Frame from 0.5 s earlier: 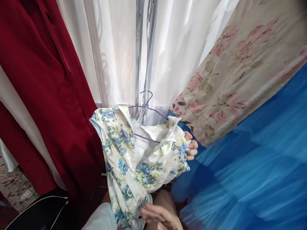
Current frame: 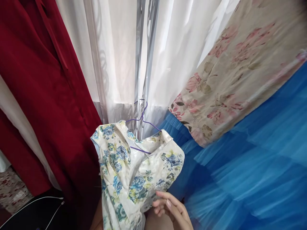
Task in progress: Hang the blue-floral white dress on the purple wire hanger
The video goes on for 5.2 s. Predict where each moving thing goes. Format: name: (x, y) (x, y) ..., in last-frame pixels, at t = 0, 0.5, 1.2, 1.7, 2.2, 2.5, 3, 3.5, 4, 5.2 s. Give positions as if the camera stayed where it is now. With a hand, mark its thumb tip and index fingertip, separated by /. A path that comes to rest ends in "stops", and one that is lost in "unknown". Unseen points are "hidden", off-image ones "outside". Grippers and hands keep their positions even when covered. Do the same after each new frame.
blue-floral white dress: hidden (138, 161) (143, 162) (136, 158) (141, 160) (145, 150) (148, 164) (170, 161) (164, 195) (146, 149)
right hand: (167, 201)/(155, 196) (134, 179)/(137, 189) (140, 183)/(139, 195) (147, 132)/(145, 137) (146, 134)/(143, 141) (145, 141)/(144, 149) (163, 161)/(161, 169) (159, 165)/(151, 168) (181, 168)/(185, 173) (163, 126)/(158, 124)

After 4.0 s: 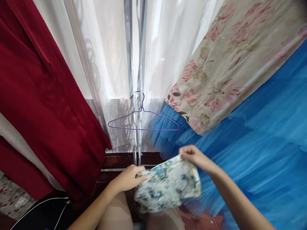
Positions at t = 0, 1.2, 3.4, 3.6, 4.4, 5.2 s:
blue-floral white dress: (167, 185) (146, 143) (128, 164) (125, 161) (135, 152) (130, 157)
left hand: (148, 179)/(144, 181) (117, 116)/(120, 113) unknown
right hand: (182, 158)/(186, 162) (162, 118)/(157, 116) (138, 178)/(138, 194) (133, 176)/(137, 187) (136, 170)/(134, 180) (137, 129)/(133, 136)

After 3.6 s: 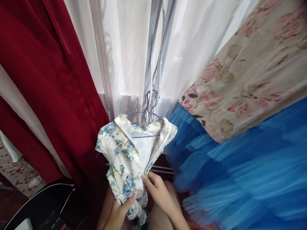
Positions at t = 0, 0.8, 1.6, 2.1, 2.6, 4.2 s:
blue-floral white dress: (134, 160) (145, 151) (143, 157) (147, 139) (157, 160) (143, 146)
left hand: (134, 192)/(130, 178) (146, 185)/(146, 187) (143, 135)/(146, 126) (105, 114)/(108, 116) (137, 142)/(138, 147) (109, 115)/(114, 112)
right hand: (143, 176)/(145, 188) (147, 170)/(143, 180) (153, 128)/(148, 135) (151, 146)/(149, 152) (151, 162)/(153, 169) (164, 122)/(159, 120)

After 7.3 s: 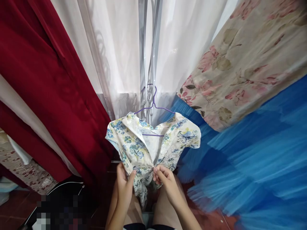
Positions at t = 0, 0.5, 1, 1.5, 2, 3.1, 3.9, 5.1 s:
blue-floral white dress: (149, 150) (157, 146) (152, 142) (155, 144) (164, 140) (164, 188) (148, 150) (150, 152)
left hand: (133, 171)/(122, 163) (158, 174)/(162, 174) (155, 174)/(158, 171) (148, 115)/(150, 117) unknown
right hand: (154, 168)/(155, 179) (162, 152)/(161, 161) (157, 118)/(154, 123) (157, 125)/(159, 132) (166, 140)/(167, 147) (173, 175)/(164, 172) (176, 131)/(173, 121) (192, 118)/(176, 121)

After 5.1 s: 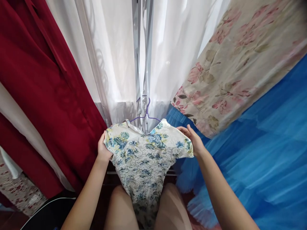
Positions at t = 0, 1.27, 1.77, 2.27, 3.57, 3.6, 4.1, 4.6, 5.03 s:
blue-floral white dress: (146, 160) hidden hidden (135, 163) (143, 155) (144, 154) (137, 142) (150, 152) (147, 181)
purple wire hanger: (147, 118) hidden hidden (139, 121) stops

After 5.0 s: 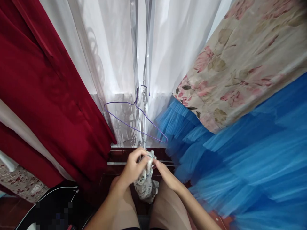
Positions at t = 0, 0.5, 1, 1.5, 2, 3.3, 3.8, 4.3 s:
blue-floral white dress: (146, 178) (179, 181) (142, 161) (142, 140) (141, 148) (131, 163) (140, 153) (139, 151)
purple wire hanger: (135, 116) (135, 116) (135, 116) (135, 116) (135, 116) (152, 123) (147, 119) (149, 117)
right hand: (156, 162)/(150, 169) (183, 153)/(181, 149) (154, 118)/(155, 120) (156, 119)/(156, 121) (178, 126)/(171, 134) (171, 149)/(176, 127) (177, 143)/(174, 123) (143, 165)/(144, 172)

